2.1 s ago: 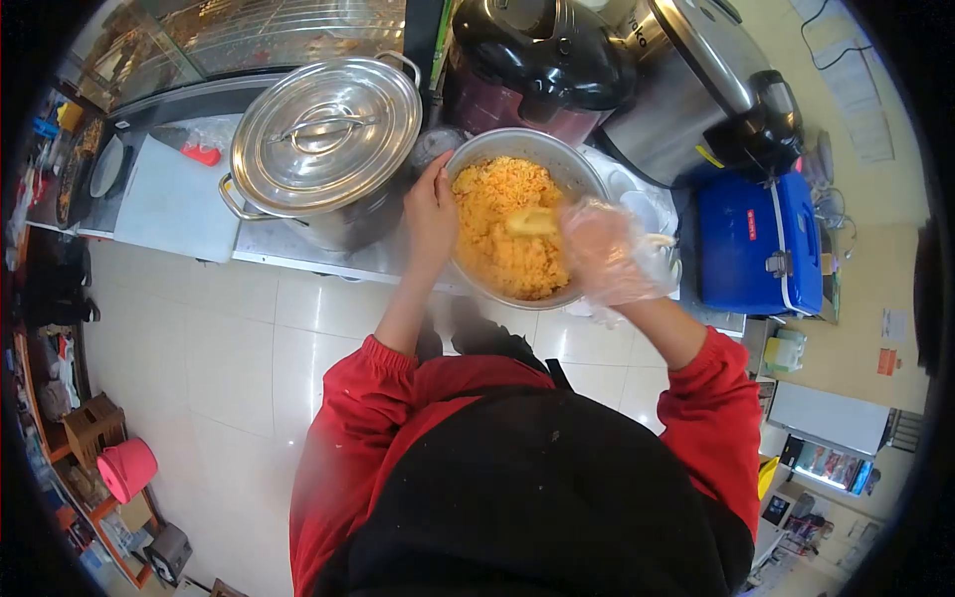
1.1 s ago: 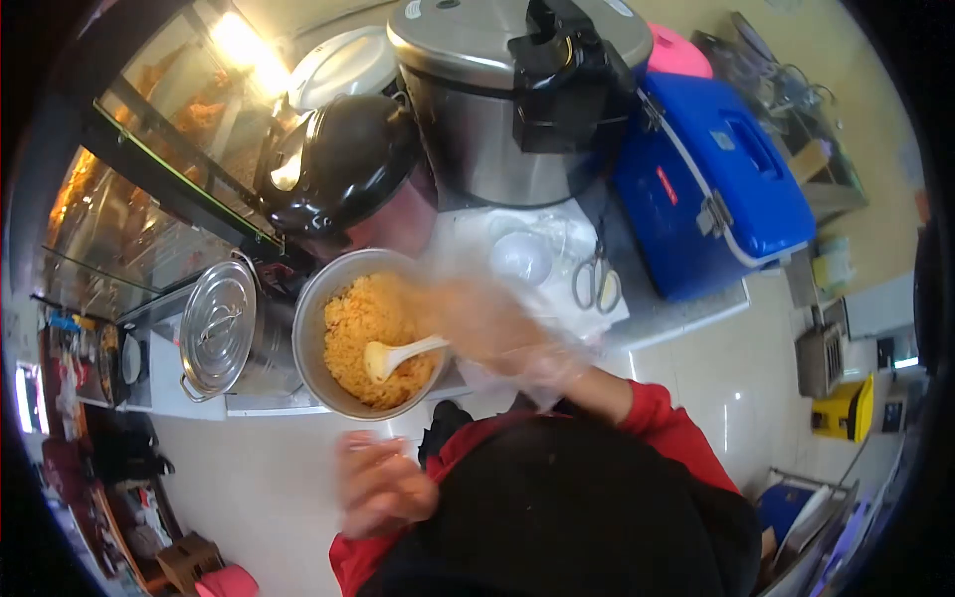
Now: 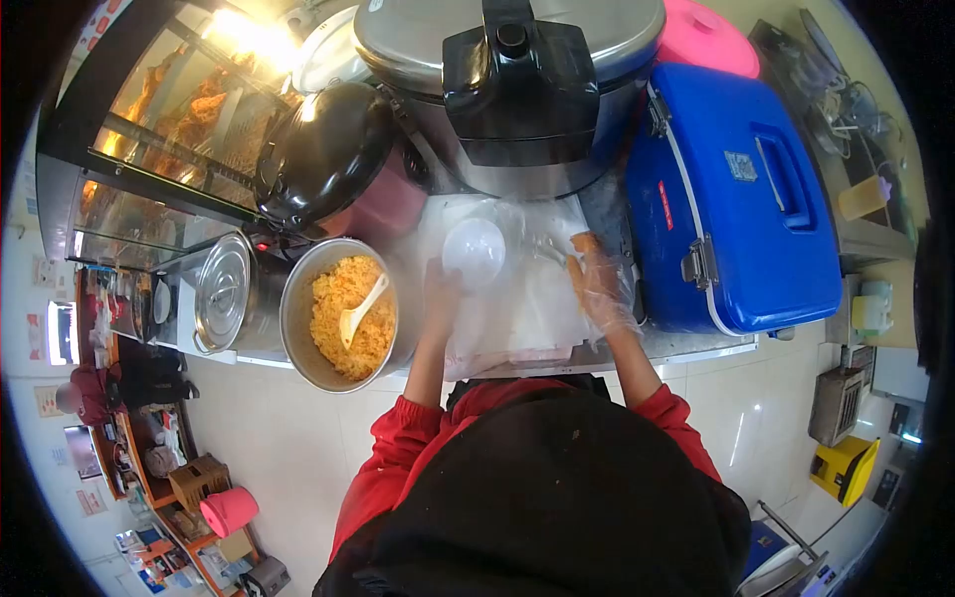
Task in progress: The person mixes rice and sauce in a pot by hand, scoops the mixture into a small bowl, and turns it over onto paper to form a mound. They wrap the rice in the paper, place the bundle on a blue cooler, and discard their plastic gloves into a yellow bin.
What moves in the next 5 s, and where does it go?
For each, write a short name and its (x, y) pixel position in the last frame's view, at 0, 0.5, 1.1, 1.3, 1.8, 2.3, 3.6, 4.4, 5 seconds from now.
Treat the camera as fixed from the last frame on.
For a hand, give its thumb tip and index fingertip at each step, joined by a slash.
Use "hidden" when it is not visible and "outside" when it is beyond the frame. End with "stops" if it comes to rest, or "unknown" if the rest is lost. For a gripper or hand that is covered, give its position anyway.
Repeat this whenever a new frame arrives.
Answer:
small bluish-white bowl: (475, 251) (577, 246) (503, 313) (540, 269) (587, 234) stops
white plastic serving spoon: (525, 233) (525, 233) (513, 231) (509, 230) (501, 229) (480, 253) (606, 259) (628, 284) (628, 284)
scissors with pale handles: (614, 281) (614, 281) (614, 281) (614, 281) (614, 281) (613, 277) outside hidden hidden
left hand: (459, 271)/(452, 257) (561, 280)/(548, 242) (489, 302)/(506, 266) (515, 284)/(518, 264) (553, 246)/(524, 239) (499, 301)/(484, 294) (622, 272)/(604, 241) (557, 519)/(559, 511) (414, 503)/(427, 504)
right hand: (573, 259)/(578, 242) (654, 363)/(656, 354) (686, 387)/(687, 380) (666, 378)/(665, 373) (667, 382)/(666, 377) (625, 320)/(628, 310) outside (655, 562)/(654, 557) (588, 444)/(589, 440)

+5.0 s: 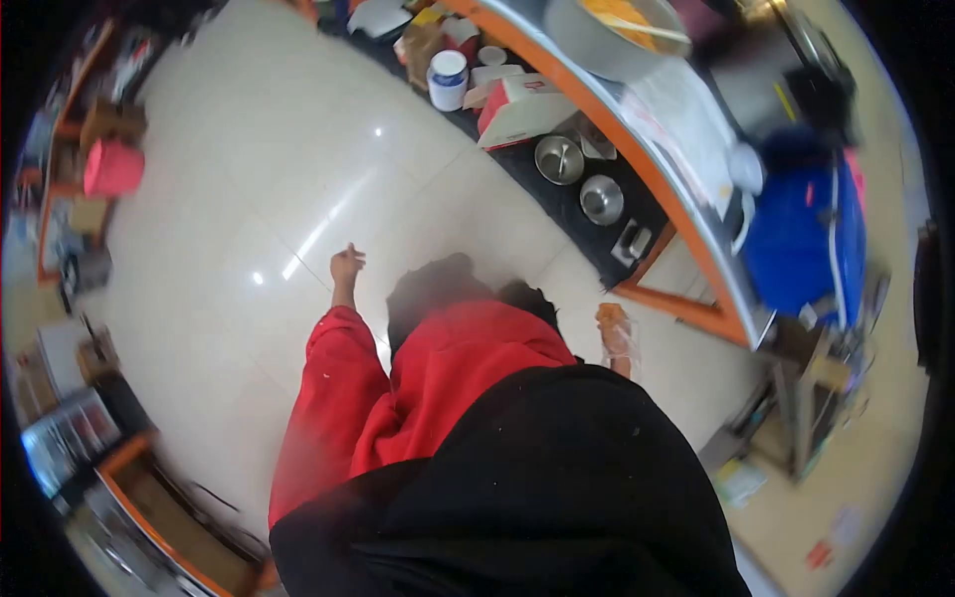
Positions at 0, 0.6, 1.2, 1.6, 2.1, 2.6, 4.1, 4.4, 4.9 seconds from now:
cream plastic rice paddle: (634, 25) (634, 25) (634, 25) (634, 25) (634, 25) (610, 18) (667, 30) (665, 3) outside
plastic-lined white molding bowl: hidden (578, 130) (602, 124) (546, 156) (401, 131) (546, 4) outside outside outside
left hand: (355, 241)/(364, 256) (463, 293)/(461, 294) (436, 295)/(433, 294) (466, 232)/(459, 234) (347, 125)/(388, 112) outside/(524, 3) outside outside outside
right hand: (601, 315)/(601, 312) (587, 175)/(595, 168) (601, 129)/(613, 122) (548, 171)/(558, 163) (499, 84)/(493, 57) (640, 28)/(632, 13) (678, 15)/(672, 19) (684, 14)/(682, 5) (702, 26)/outside

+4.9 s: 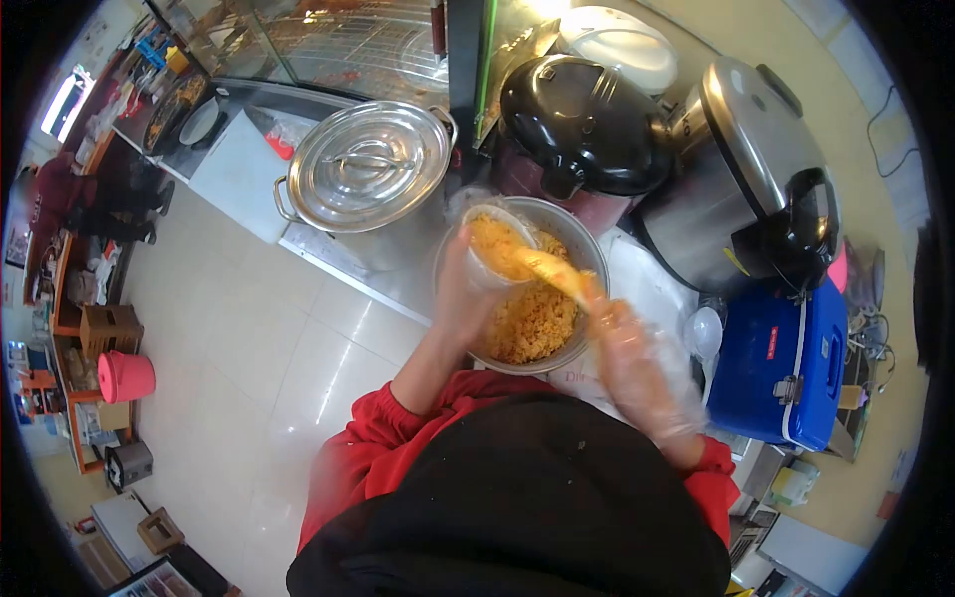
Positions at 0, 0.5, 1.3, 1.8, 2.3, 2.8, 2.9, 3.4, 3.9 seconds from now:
cream plastic rice paddle: (558, 273) (573, 269) (595, 262) (528, 271) (518, 270) (535, 269) (518, 277) (539, 269) (512, 277)
plastic-lined white molding bowl: (495, 246) (452, 254) (481, 254) (502, 259) (496, 259) (489, 258) (488, 260) (488, 259) (481, 242)
left hand: (481, 245)/(489, 224) (422, 269)/(438, 245) (469, 268)/(469, 240) (474, 252)/(496, 239) unknown
right hand: (606, 340)/(605, 280) (523, 305)/(529, 304) (612, 286)/(612, 264) (558, 356)/(559, 296) (564, 339)/(558, 282) (563, 305)/(561, 266) (537, 318)/(529, 286) (559, 296)/(547, 280) (548, 290)/(537, 279)

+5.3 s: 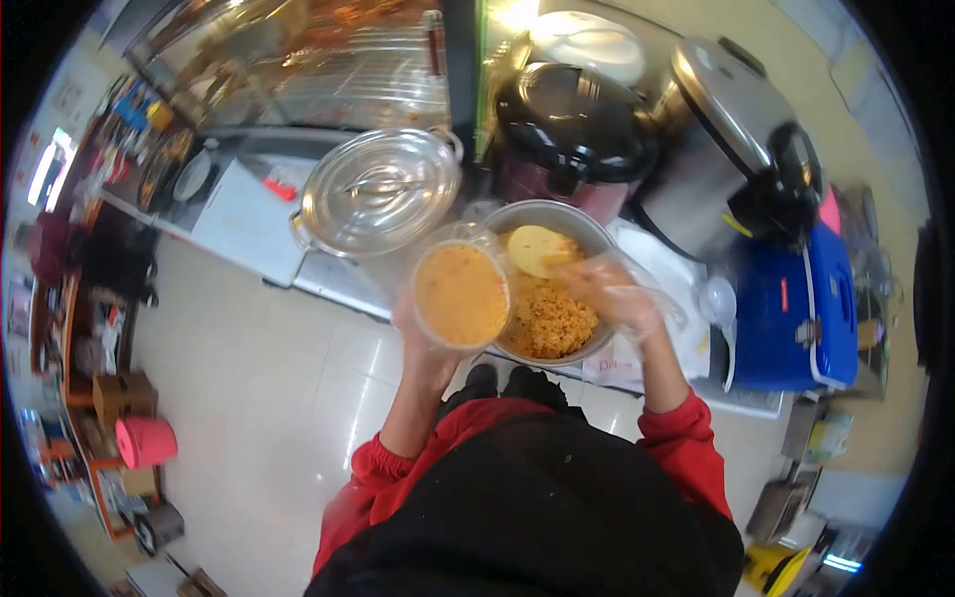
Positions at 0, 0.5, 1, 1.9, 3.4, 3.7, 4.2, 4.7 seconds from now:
cream plastic rice paddle: (545, 254) (531, 282) stops
plastic-lined white molding bowl: (461, 294) (645, 385) (714, 392) (638, 318) (619, 233) (618, 243) stops
white wrapping paper sheet: (657, 298) (657, 298) (657, 298) (657, 298) (659, 334) stops
round mound of orange rice: (461, 296) (662, 385) (722, 391) hidden (652, 322) stops
left hand: (395, 284)/(446, 256) (678, 373)/(673, 319) (658, 364)/(654, 326) (642, 372)/(629, 313) (641, 378)/(647, 369) (629, 371)/(638, 361) (624, 360)/(631, 351) (630, 355)/(636, 348)
right hand: (565, 281)/(559, 267) (672, 371)/(650, 348) (756, 376)/(735, 360) (652, 323)/(660, 300) (659, 222)/(628, 226) (686, 270)/(680, 255) (687, 387)/(695, 365) (679, 375)/(684, 357)

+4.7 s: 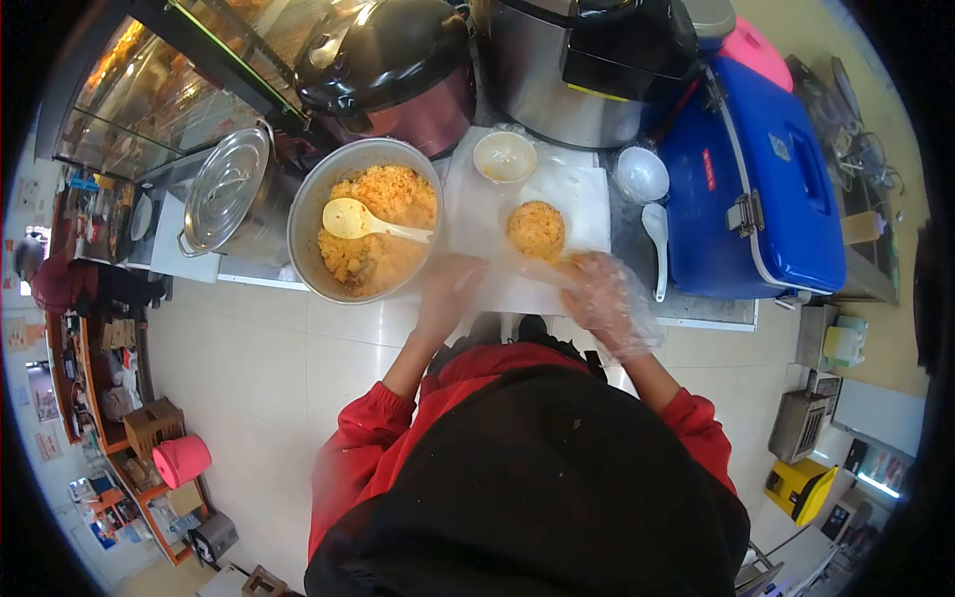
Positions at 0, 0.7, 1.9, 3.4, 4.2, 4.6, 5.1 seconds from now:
white wrapping paper sheet: (530, 246) (541, 277) (543, 260) (539, 256) (539, 252) (540, 262) (539, 276)
left hand: (481, 275)/(483, 266) (486, 251)/(483, 250) (521, 211)/(512, 186) (530, 203)/(523, 199) (504, 215)/(508, 189) (561, 295)/(554, 251) (525, 281)/(533, 253)
right hand: (564, 290)/(568, 267) (619, 264)/(613, 257) (637, 207)/(634, 194) (566, 213)/(561, 183) (557, 199)/(559, 193) (573, 249)/(565, 228) (553, 283)/(550, 253)

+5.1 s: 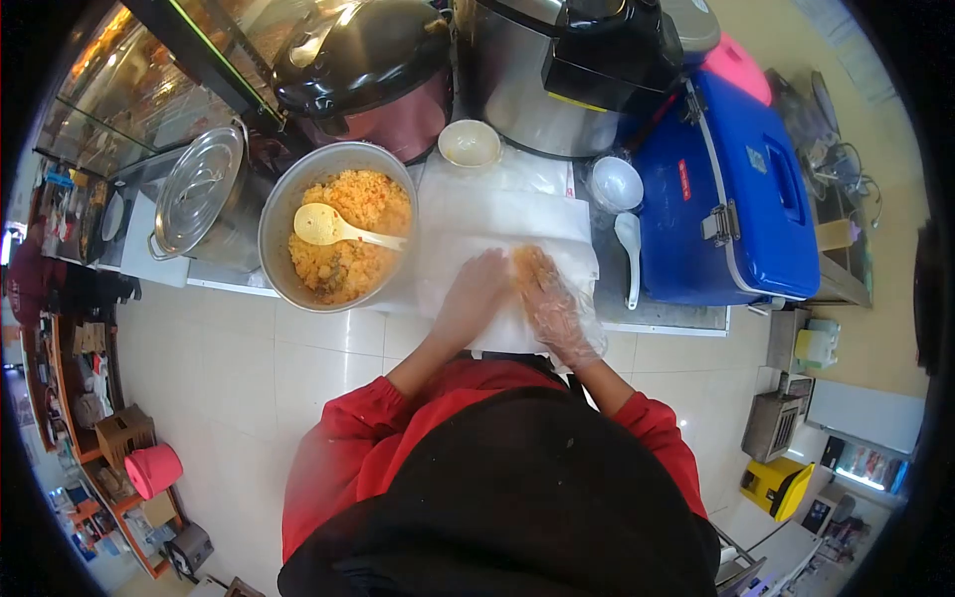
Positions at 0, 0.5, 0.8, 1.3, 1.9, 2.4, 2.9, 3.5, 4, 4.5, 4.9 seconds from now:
white wrapping paper sheet: (510, 284) (519, 268) (523, 259) (523, 252) (523, 257) (517, 255) (506, 238) (678, 217) (797, 235) stops
left hand: (498, 289)/(507, 262) (485, 270)/(488, 262) (490, 257)/(486, 252) (494, 241)/(492, 239) (493, 256)/(494, 248) (495, 278)/(495, 267) (496, 282)/(493, 264) (672, 205)/(679, 190) (806, 206)/(780, 177) (785, 413)/(815, 351) (755, 415)/(785, 369)
right hand: (527, 292)/(524, 261) (558, 280)/(558, 271) (553, 263)/(555, 256) (546, 237)/(549, 226) (553, 265)/(555, 257) (537, 280)/(544, 245) (494, 239)/(527, 223) (667, 226)/(702, 197) (807, 228)/(804, 219) (779, 331)/(798, 309) (711, 342)/(736, 321)

